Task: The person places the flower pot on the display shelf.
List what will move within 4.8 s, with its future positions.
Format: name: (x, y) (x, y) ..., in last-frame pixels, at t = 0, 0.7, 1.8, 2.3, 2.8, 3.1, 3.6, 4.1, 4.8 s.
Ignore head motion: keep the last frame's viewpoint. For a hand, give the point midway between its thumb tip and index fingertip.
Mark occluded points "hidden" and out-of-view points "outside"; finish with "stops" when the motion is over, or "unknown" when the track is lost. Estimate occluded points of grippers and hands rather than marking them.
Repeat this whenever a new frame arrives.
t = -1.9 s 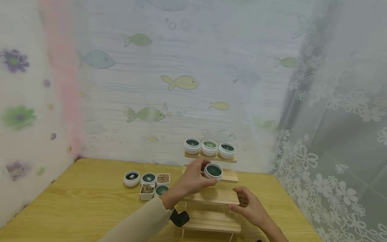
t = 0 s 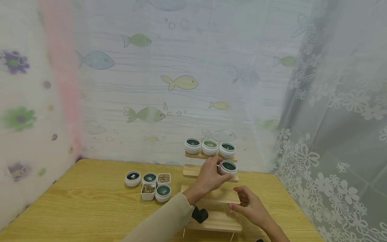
left hand: (226, 169) (203, 176) (159, 183) (152, 187) (150, 188) (149, 189) (149, 191) (148, 191) (147, 187)

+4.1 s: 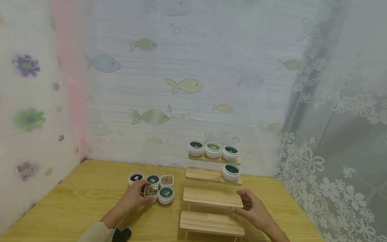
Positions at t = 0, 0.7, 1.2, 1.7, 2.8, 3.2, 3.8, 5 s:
square white pot with pebbles: (151, 192) (150, 189) (155, 183) (170, 181) (207, 170) (213, 170) stops
left hand: (150, 192) (150, 188) (155, 183) (170, 180) (206, 169) (212, 168) (213, 167) (191, 177)

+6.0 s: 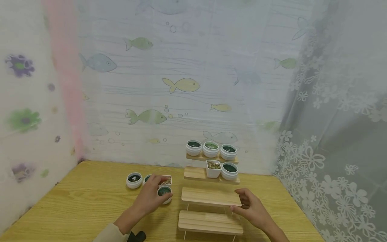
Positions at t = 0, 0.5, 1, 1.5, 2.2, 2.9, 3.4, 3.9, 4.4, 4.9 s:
round white pot with teal inside: (164, 194) (165, 194) (164, 194) (165, 194) (164, 195) (165, 188) (169, 178) (182, 168) (191, 167) (193, 167)
left hand: (169, 186) (167, 188) (166, 191) (165, 192) (165, 194) (166, 187) (169, 176) (182, 168) (192, 167) (193, 166)

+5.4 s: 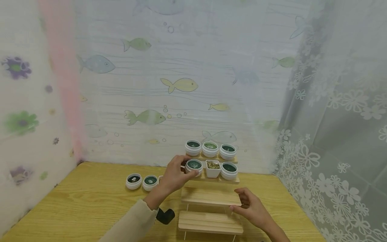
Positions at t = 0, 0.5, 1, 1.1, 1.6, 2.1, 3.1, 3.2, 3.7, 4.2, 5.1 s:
round white pot with navy inside: (134, 181) (134, 181) (134, 181) (134, 181) (134, 181) (134, 181) (133, 181) (133, 181) (133, 180) (132, 181) (142, 173)
left hand: (194, 165) (193, 164) (179, 172) (176, 173) (157, 172) (142, 172) (134, 177) (134, 177) (134, 178) (133, 179) (144, 172)

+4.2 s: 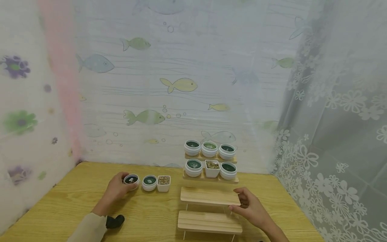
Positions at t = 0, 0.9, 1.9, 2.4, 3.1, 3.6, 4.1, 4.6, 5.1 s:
round white pot with navy inside: (131, 182) (142, 173) (175, 184) (201, 192) (222, 193) stops
left hand: (132, 179) (143, 172) (177, 184) (203, 191) (223, 191) (225, 191) (224, 190) (221, 192) (198, 193)

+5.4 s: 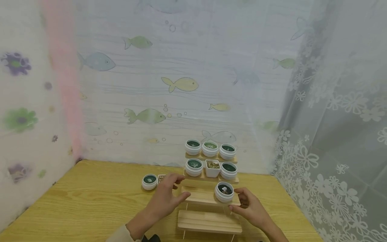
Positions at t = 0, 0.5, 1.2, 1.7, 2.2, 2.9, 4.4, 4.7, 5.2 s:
round white pot with green inside and pale mark: (149, 182) (150, 181) (151, 180) (150, 180) (150, 180) (148, 182) (167, 177) (172, 180) (184, 186)
left hand: (186, 186) (168, 177) (156, 178) (151, 178) (151, 179) (149, 180) (168, 177) (173, 179) (186, 186)

